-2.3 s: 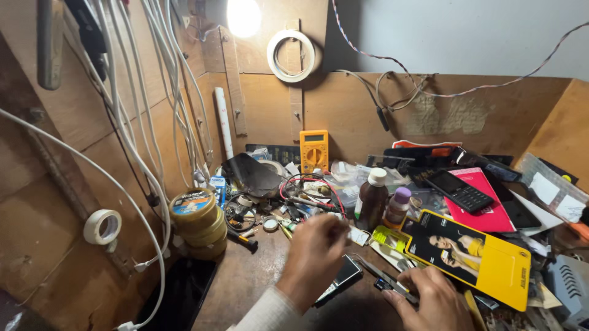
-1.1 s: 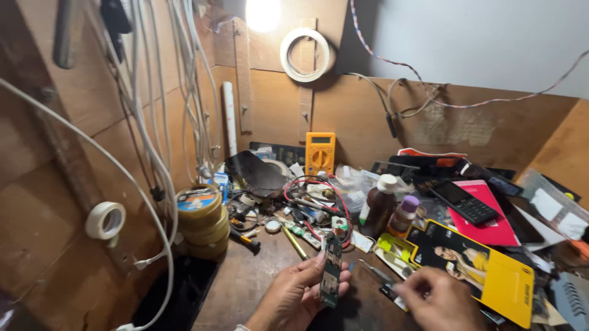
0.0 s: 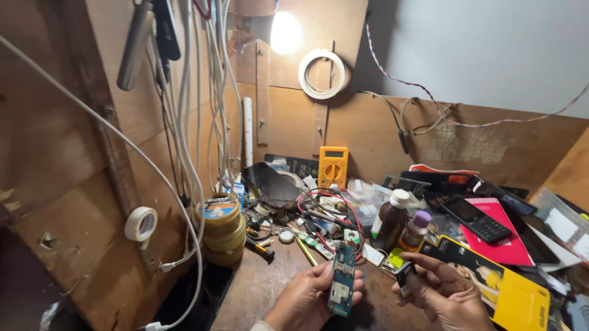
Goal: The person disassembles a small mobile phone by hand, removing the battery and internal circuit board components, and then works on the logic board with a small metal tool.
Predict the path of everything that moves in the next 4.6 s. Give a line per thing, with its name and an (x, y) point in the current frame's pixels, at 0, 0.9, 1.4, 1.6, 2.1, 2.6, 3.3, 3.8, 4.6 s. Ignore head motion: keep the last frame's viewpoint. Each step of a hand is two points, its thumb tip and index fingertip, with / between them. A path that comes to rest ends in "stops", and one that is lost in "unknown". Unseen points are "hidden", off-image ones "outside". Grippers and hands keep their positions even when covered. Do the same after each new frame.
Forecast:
phone circuit board with screen and keypad: (342, 279) (343, 265) (341, 259) (338, 254) (340, 253) (339, 253) (347, 262) (344, 263) (341, 264)
black, yellow and white phone battery: (406, 279) (392, 259) (373, 253) (363, 249) (362, 251) (353, 254) (350, 262) (346, 261) (343, 261)
left hand: (331, 264)/(351, 262) (332, 251)/(353, 250) (329, 247)/(349, 248) (327, 242)/(346, 240) (329, 241)/(347, 238) (327, 241)/(343, 238) (338, 244)/(354, 250) (335, 246)/(350, 247) (332, 244)/(348, 248)
right hand: (415, 281)/(407, 258) (401, 263)/(391, 251) (385, 250)/(379, 244) (377, 246)/(366, 234) (366, 265)/(362, 238) (362, 266)/(358, 244) (363, 251)/(358, 248) (352, 258)/(353, 253) (353, 279)/(350, 250)

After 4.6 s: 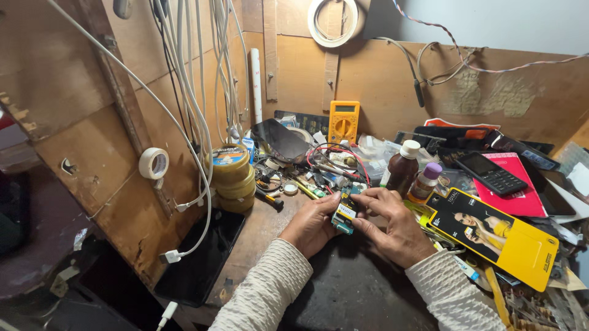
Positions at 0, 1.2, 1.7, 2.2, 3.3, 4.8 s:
phone circuit board with screen and keypad: (345, 211) (345, 213) (347, 212) (349, 210) (385, 186) (385, 187)
left hand: (336, 194)/(353, 198) (335, 194)/(352, 195) (335, 194)/(352, 193) (337, 193)/(356, 195) (378, 172)/(385, 166) (380, 175)/(390, 172)
right hand: (356, 224)/(354, 198) (345, 231)/(352, 198) (345, 229)/(352, 199) (347, 225)/(356, 200) (414, 190)/(394, 175) (413, 190)/(389, 180)

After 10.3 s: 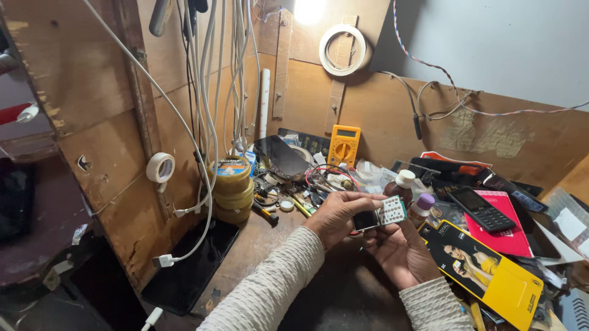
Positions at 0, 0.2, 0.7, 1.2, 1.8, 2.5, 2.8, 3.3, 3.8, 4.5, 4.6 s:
phone circuit board with screen and keypad: (379, 214) (379, 214) (382, 213) (381, 214) (381, 214) (381, 214) (382, 214) (382, 214) (382, 213) (355, 223) (352, 228)
left hand: (375, 200)/(385, 199) (378, 200)/(388, 199) (378, 199)/(389, 199) (378, 200)/(387, 199) (376, 200)/(387, 200) (376, 201)/(387, 200) (378, 203)/(388, 200) (378, 201)/(388, 200) (378, 202)/(388, 201) (345, 213)/(352, 225) (344, 213)/(353, 228)
right hand: (405, 216)/(382, 205) (406, 215)/(383, 206) (408, 212)/(384, 204) (407, 212)/(381, 205) (406, 213)/(382, 206) (406, 215)/(385, 206) (408, 217)/(386, 208) (408, 215)/(386, 209) (409, 216)/(385, 209) (369, 225)/(363, 218) (358, 235)/(356, 226)

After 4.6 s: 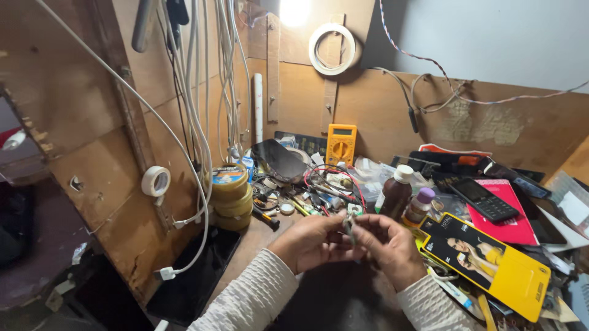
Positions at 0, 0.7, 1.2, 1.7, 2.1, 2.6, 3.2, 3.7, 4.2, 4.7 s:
phone circuit board with screen and keypad: (352, 225) (342, 238) (342, 239) (341, 240) (342, 241) (341, 238) (341, 240) (343, 255) (360, 222) (355, 231)
black, yellow and white phone battery: hidden (344, 233) (344, 233) (343, 233) (343, 234) (343, 234) (343, 234) (351, 252) (366, 227) (356, 231)
left hand: (343, 211)/(354, 225) (335, 224)/(350, 224) (332, 225)/(350, 227) (332, 224)/(349, 227) (333, 228)/(352, 226) (332, 229)/(349, 221) (333, 227)/(350, 224) (343, 231)/(361, 236) (330, 217)/(342, 203) (341, 216)/(351, 208)
right hand: (359, 232)/(356, 223) (353, 241)/(349, 226) (351, 251)/(349, 225) (350, 248)/(349, 226) (350, 249)/(347, 224) (351, 250)/(349, 223) (352, 251)/(348, 223) (355, 240)/(354, 221) (383, 225)/(377, 225) (365, 229)/(363, 226)

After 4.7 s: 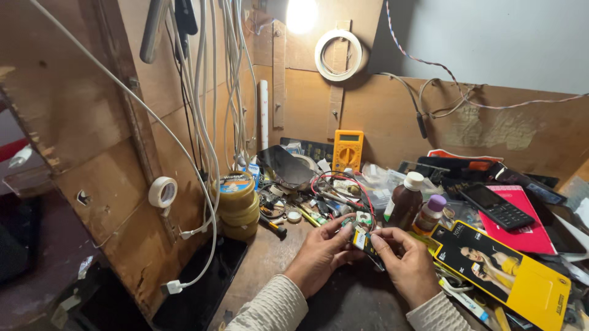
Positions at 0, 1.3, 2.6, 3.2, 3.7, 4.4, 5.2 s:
left hand: (349, 226)/(359, 217) (346, 226)/(355, 233) (351, 232)/(359, 225) (353, 232)/(359, 225) (354, 234)/(361, 227) stops
right hand: (373, 239)/(372, 235) (367, 257)/(378, 240) (371, 259)/(378, 235) (376, 257)/(382, 243) stops

